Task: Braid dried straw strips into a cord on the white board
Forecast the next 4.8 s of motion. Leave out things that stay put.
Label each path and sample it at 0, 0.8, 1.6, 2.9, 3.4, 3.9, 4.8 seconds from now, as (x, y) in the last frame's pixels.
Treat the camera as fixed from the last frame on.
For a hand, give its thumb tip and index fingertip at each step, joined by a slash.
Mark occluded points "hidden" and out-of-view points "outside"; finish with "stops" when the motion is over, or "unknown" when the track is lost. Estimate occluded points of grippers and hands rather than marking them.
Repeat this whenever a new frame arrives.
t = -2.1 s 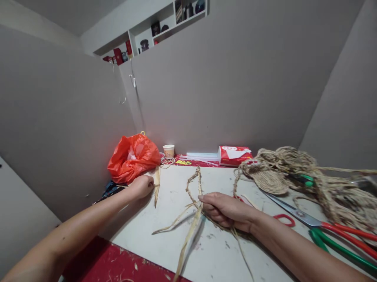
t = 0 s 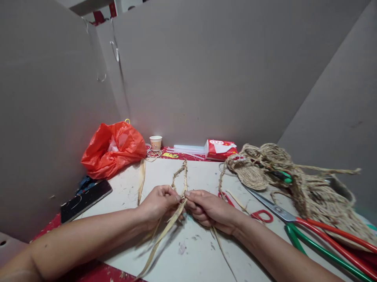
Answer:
dried straw strip: (161, 220) (164, 228) (167, 226) hidden hidden hidden hidden
left hand: (186, 197)/(177, 199) (184, 196)/(179, 200) (179, 197)/(179, 201) (180, 200)/(184, 202) (183, 199)/(178, 207) (182, 203)/(179, 209) (183, 205)/(183, 211)
right hand: (183, 192)/(194, 206) (183, 195)/(195, 207) (182, 195)/(197, 211) (179, 196)/(184, 211) (182, 203)/(187, 216) (185, 205)/(190, 218) (177, 246)/(186, 256)

